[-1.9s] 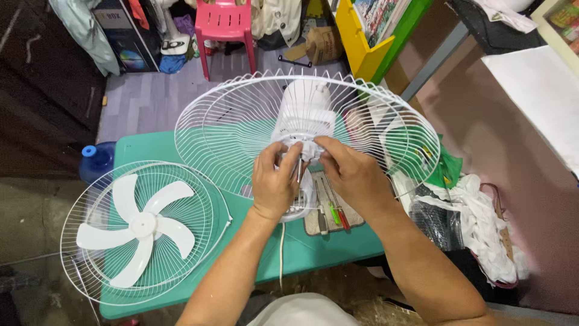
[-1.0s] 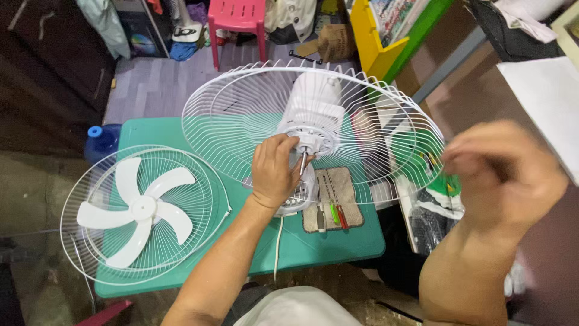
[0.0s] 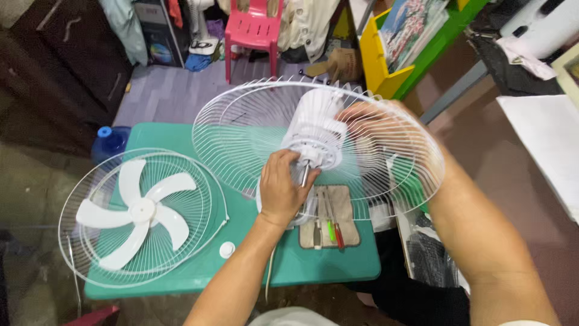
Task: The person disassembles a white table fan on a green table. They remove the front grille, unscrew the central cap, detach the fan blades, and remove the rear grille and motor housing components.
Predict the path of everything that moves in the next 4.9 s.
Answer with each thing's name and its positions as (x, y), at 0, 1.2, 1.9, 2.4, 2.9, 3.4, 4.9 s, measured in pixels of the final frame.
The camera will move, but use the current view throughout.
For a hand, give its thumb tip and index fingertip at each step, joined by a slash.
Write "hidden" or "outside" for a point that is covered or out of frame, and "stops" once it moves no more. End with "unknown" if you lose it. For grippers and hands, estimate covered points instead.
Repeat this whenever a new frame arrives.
left hand: (317, 171)/(295, 154) (316, 169)/(299, 156) (323, 178)/(301, 175) (311, 177)/(295, 163) (323, 174)/(303, 184) (304, 178)/(301, 166) (303, 181)/(302, 168)
right hand: (347, 134)/(339, 123) (338, 143)/(327, 132) (339, 139)/(327, 124) (337, 140)/(325, 125) stops

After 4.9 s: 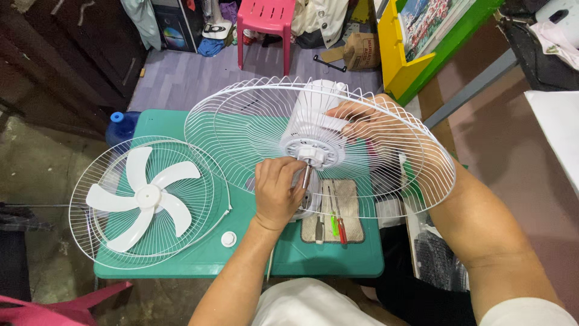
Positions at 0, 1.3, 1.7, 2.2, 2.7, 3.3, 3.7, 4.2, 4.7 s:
white wire rear fan grille: (317, 148) (316, 152) (318, 151) (314, 151) (317, 157) (325, 156) (324, 155) stops
left hand: (303, 176)/(302, 163) (317, 171)/(295, 161) (308, 172)/(303, 156) (308, 174)/(300, 154) (306, 180)/(314, 158) (306, 177)/(309, 156) (308, 172)/(316, 152) (307, 174)/(308, 150) (303, 174)/(310, 151)
right hand: (338, 133)/(330, 116) (341, 137)/(330, 117) (344, 136)/(334, 118) (462, 174)/(457, 151) (448, 210)/(390, 139) (429, 184)/(395, 137) (436, 182)/(394, 135) (438, 176)/(398, 129) (439, 178)/(398, 132)

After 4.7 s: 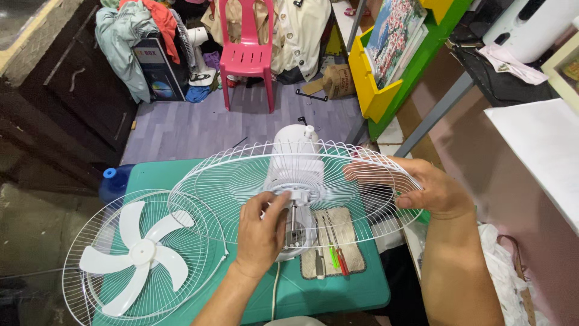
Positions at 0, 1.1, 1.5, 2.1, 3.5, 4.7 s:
left hand: (283, 216)/(285, 194) (287, 209)/(296, 195) (287, 213)/(288, 199) (285, 220)/(285, 205) (286, 221)/(279, 215) (192, 199)/(189, 185)
right hand: (402, 208)/(363, 166) (399, 200)/(365, 159) (400, 201)/(364, 161) (404, 208)/(364, 166) (311, 217)/(297, 220) (313, 205)/(297, 213)

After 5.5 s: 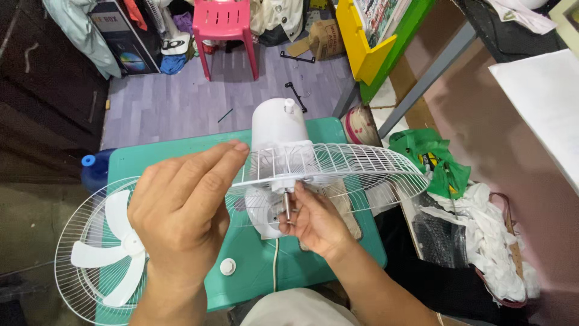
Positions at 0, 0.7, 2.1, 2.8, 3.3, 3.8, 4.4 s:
left hand: (216, 177)/(239, 147) (221, 178)/(240, 146) (219, 170)/(240, 139) (217, 159)/(238, 135) (219, 160)/(241, 135) (214, 160)/(236, 135) (213, 165)/(235, 136)
right hand: (300, 184)/(286, 191) (306, 186)/(276, 201) (305, 180)/(281, 193) (315, 179)/(282, 192) (310, 177)/(278, 190) (315, 178)/(277, 191) (303, 178)/(282, 193)

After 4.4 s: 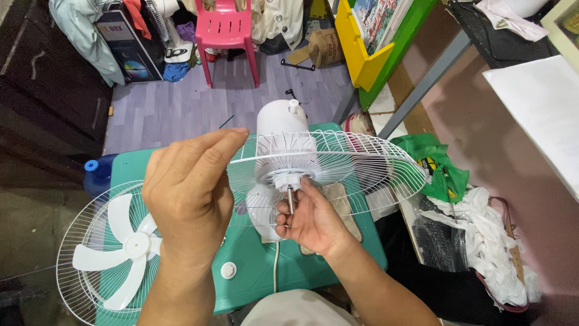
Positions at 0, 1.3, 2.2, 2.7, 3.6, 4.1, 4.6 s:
white wire rear fan grille: (299, 169) (298, 169) (298, 171) (297, 172) (293, 176) (290, 180) (291, 184)
white plastic locking ring nut: (289, 181) (288, 182) (289, 182) (291, 184) (287, 193) (288, 206) (293, 211)
left hand: (219, 162)/(240, 133) (216, 156)/(237, 134) (215, 156)/(236, 135) (212, 155)/(233, 134) (207, 156)/(227, 139) (210, 152)/(230, 134) (212, 157)/(233, 136)
right hand: (305, 179)/(285, 194) (311, 177)/(283, 193) (313, 179)/(282, 195) (307, 181)/(287, 196) (305, 190)/(276, 203) (306, 202)/(276, 216) (309, 208)/(279, 221)

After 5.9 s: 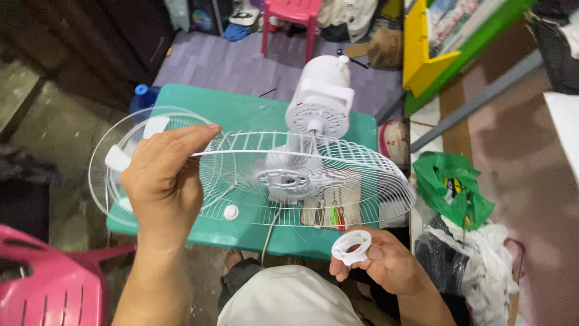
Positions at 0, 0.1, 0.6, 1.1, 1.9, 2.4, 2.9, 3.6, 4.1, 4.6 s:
white wire rear fan grille: (288, 179) (276, 195) (191, 247) (89, 230) (68, 224) (62, 229) (64, 248) (81, 229) hidden hidden
white plastic locking ring nut: (351, 247) (348, 252) (305, 260) (252, 223) (255, 234) (261, 234) stops
white five-blade fan propeller: (136, 158) (136, 158) (136, 158) (136, 158) (136, 158) (136, 158) (147, 176) (217, 110) (253, 125) (250, 131)
left hand: (193, 152)/(212, 134) (176, 174)/(193, 156) (58, 262)/(56, 247) outside outside outside outside outside unknown
right hand: (375, 249)/(340, 247) (374, 255)/(338, 255) (320, 269)/(296, 271) (250, 222)/(247, 230) (243, 229)/(256, 225) (209, 197)/(215, 193) (180, 188)/(186, 179) (237, 139)/(239, 137) (264, 150)/(268, 149) (261, 153)/(268, 153)

